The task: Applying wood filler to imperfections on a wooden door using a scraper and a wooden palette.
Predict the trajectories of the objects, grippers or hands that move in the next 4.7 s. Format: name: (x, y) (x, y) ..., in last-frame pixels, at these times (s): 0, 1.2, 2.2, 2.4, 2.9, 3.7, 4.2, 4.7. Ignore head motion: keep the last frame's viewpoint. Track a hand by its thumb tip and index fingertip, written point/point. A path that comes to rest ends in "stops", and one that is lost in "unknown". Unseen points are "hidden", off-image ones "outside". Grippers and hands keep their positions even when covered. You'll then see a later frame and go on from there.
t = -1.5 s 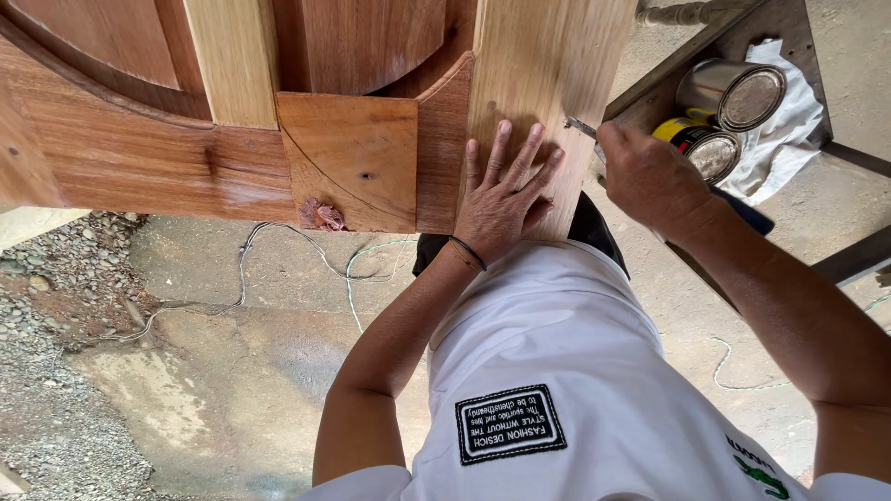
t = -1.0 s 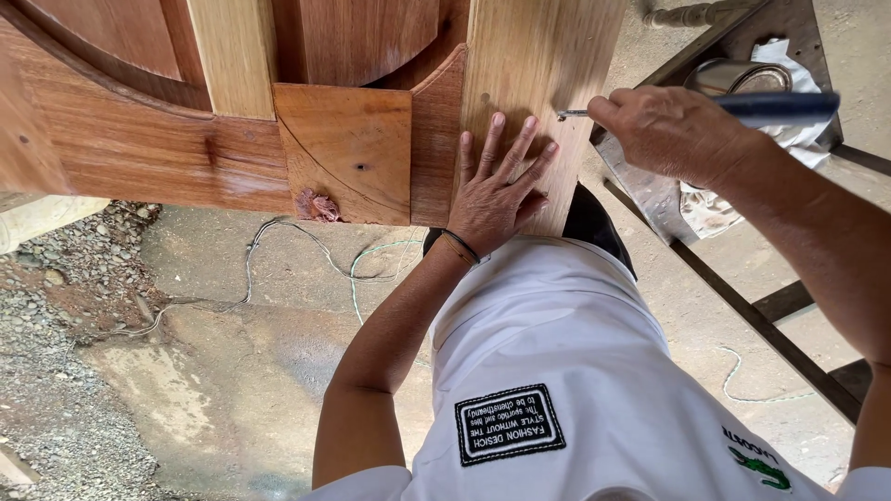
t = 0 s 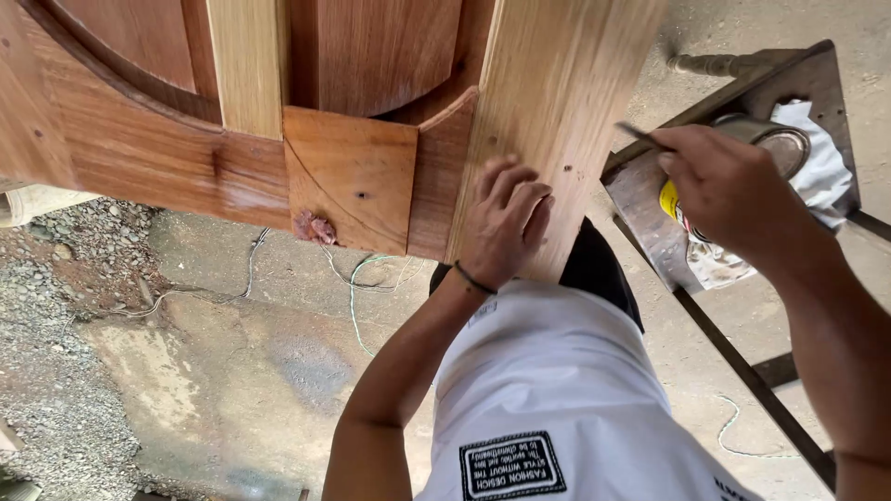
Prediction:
chisel-like scraper with dark blue handle: (682, 157) (671, 204) (667, 232) (676, 237) (667, 242) (632, 283) (449, 274) (461, 326)
square wooden palette with pink filler: (349, 180) (349, 180) (349, 180) (349, 180) (349, 180) (349, 180) (365, 174) (376, 199)
left hand: (549, 197)/(545, 195) (573, 184)/(573, 171) (597, 240)/(574, 171) (608, 282)/(591, 257) (593, 299)/(573, 238) (472, 289)/(467, 286) (267, 190)/(288, 165) (313, 220)/(332, 193)
right hand: (665, 163)/(654, 136) (672, 191)/(670, 186) (666, 215)/(666, 209) (675, 212)/(681, 204) (665, 218)/(671, 208) (621, 255)/(619, 226) (438, 233)/(426, 231) (438, 288)/(428, 253)

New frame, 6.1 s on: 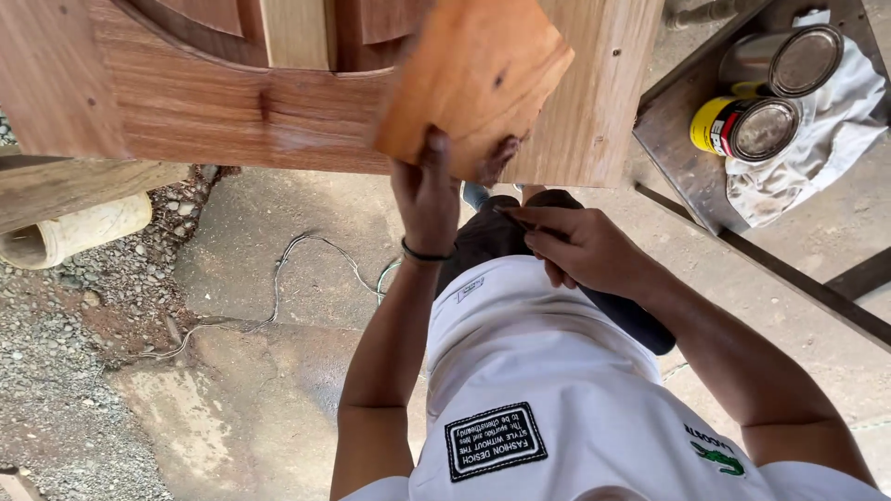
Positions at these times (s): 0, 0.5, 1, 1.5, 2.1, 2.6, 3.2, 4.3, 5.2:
chisel-like scraper with dark blue handle: (585, 278) (632, 227) (623, 230) (605, 235) (617, 243) (622, 232) (620, 232) (646, 228) (745, 152)
square wooden palette with pink filler: (473, 81) (363, 57) (365, 59) (369, 61) (373, 61) (373, 62) (376, 63) (372, 63) (369, 61)
left hand: (426, 137)/(407, 110) (317, 88)/(329, 60) (320, 88)/(331, 62) (327, 91)/(330, 68) (327, 93)/(325, 77) (328, 95)/(322, 87) (331, 98)/(329, 81) (328, 95)/(326, 89) (324, 95)/(320, 84)
right hand: (539, 236)/(517, 209) (615, 173)/(608, 147) (607, 175)/(601, 149) (598, 178)/(603, 147) (595, 182)/(590, 161) (597, 168)/(592, 148) (598, 173)/(591, 156) (608, 170)/(597, 148) (660, 150)/(618, 137)

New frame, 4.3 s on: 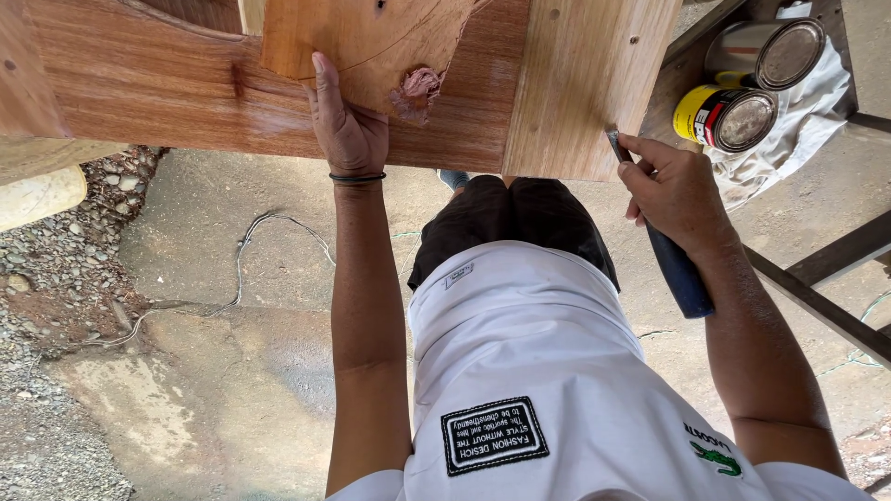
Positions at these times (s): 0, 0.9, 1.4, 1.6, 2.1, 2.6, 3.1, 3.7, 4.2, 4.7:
chisel-like scraper with dark blue handle: (659, 230) (758, 154) (678, 213) (659, 221) (681, 233) (670, 178) (728, 163) (671, 211) (648, 228) (658, 218)
left hand: (317, 72)/(309, 61) (314, 73)/(304, 56) (323, 74)/(314, 50) (325, 73)/(314, 51) (319, 72)/(312, 57) (316, 69)/(308, 58) (318, 71)/(304, 57) (323, 69)/(313, 49) (320, 70)/(311, 55) (360, 79)/(322, 52)
right hand: (623, 168)/(611, 143) (672, 147)/(629, 131) (637, 159)/(626, 127) (626, 163)/(615, 139) (625, 178)/(607, 161) (650, 154)/(628, 128) (660, 156)/(628, 127) (635, 155)/(622, 130) (620, 169)/(606, 152) (618, 161)/(606, 147)

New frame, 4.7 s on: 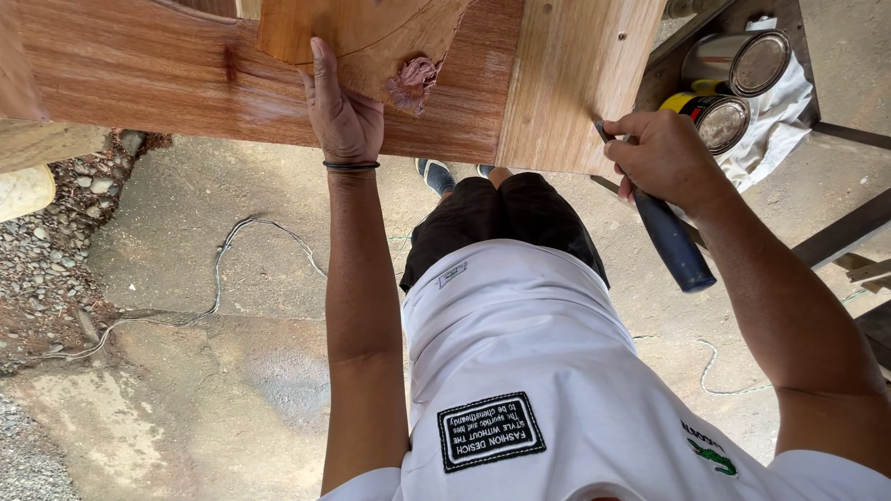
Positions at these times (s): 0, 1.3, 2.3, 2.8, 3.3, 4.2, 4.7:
chisel-like scraper with dark blue handle: (649, 206) (655, 139) (574, 245) (606, 100) (622, 95) (595, 115) (578, 121)
square wooden palette with pink filler: (363, 31) (362, 0) (364, 1) outside outside (368, 0) (372, 3)
left hand: (352, 72)/(315, 43) (310, 52)/(312, 19) (314, 60)/(312, 42) (327, 49)/(322, 33) (351, 65)/(310, 37) (321, 55)/(307, 38) (327, 53)/(316, 36)
right hand: (609, 150)/(597, 138) (620, 98)/(643, 86) (542, 208)/(543, 199) (577, 77)/(572, 56) (578, 55)/(574, 27) (559, 52)/(557, 54) (549, 64)/(543, 74)

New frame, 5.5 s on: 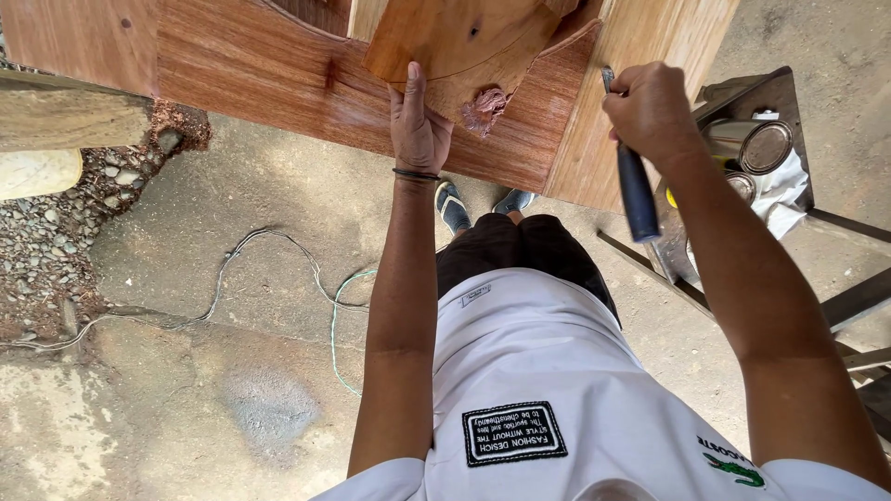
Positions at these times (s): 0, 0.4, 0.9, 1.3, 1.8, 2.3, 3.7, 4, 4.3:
chisel-like scraper with dark blue handle: (628, 157) (662, 148) (658, 138) (680, 117) (668, 136) (639, 158) (673, 121) (680, 146) (678, 133)
right hand: (606, 102)/(609, 94) (616, 109)/(616, 98) (606, 98)/(609, 101) (625, 82)/(627, 83) (617, 95)/(616, 90) (610, 105)/(610, 95) (618, 83)/(619, 84) (615, 113)/(610, 112) (641, 100)/(636, 80)

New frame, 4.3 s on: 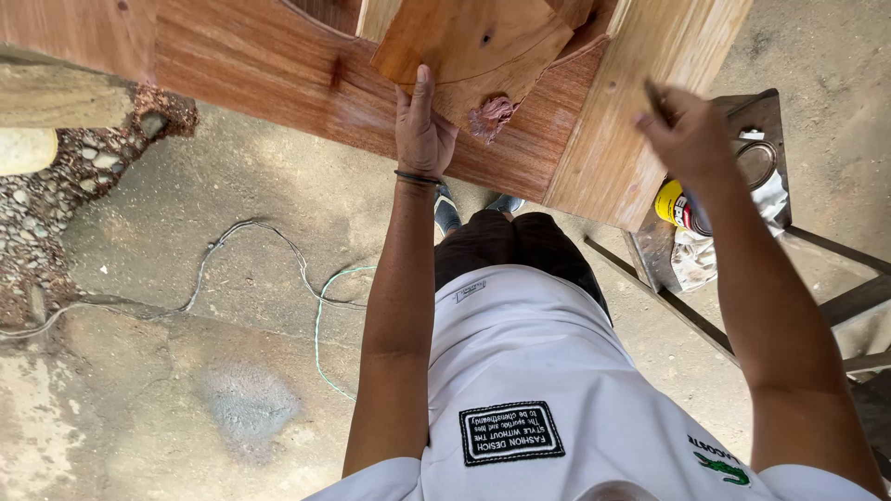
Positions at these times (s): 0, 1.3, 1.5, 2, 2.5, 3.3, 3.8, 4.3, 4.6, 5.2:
chisel-like scraper with dark blue handle: (678, 153) (617, 291) (608, 290) (602, 242) (589, 256) (598, 259) (599, 266) (605, 253) (620, 261) (636, 267)
square wooden palette with pink filler: (472, 49) (450, 50) (451, 50) (448, 62) (447, 64) (463, 74) stops
left hand: (421, 75)/(411, 62) (437, 111)/(403, 70) (431, 108)/(400, 67) (431, 117)/(403, 73) (432, 108)/(404, 68) (421, 82)/(408, 63) stops
right hand: (645, 119)/(640, 99) (595, 278)/(587, 257) (595, 253)/(585, 246) (590, 212)/(591, 191) (577, 210)/(582, 188) (582, 203)/(582, 186) (580, 213)/(581, 210) (587, 201)/(579, 202) (586, 214)/(577, 207) (592, 220)/(583, 214)

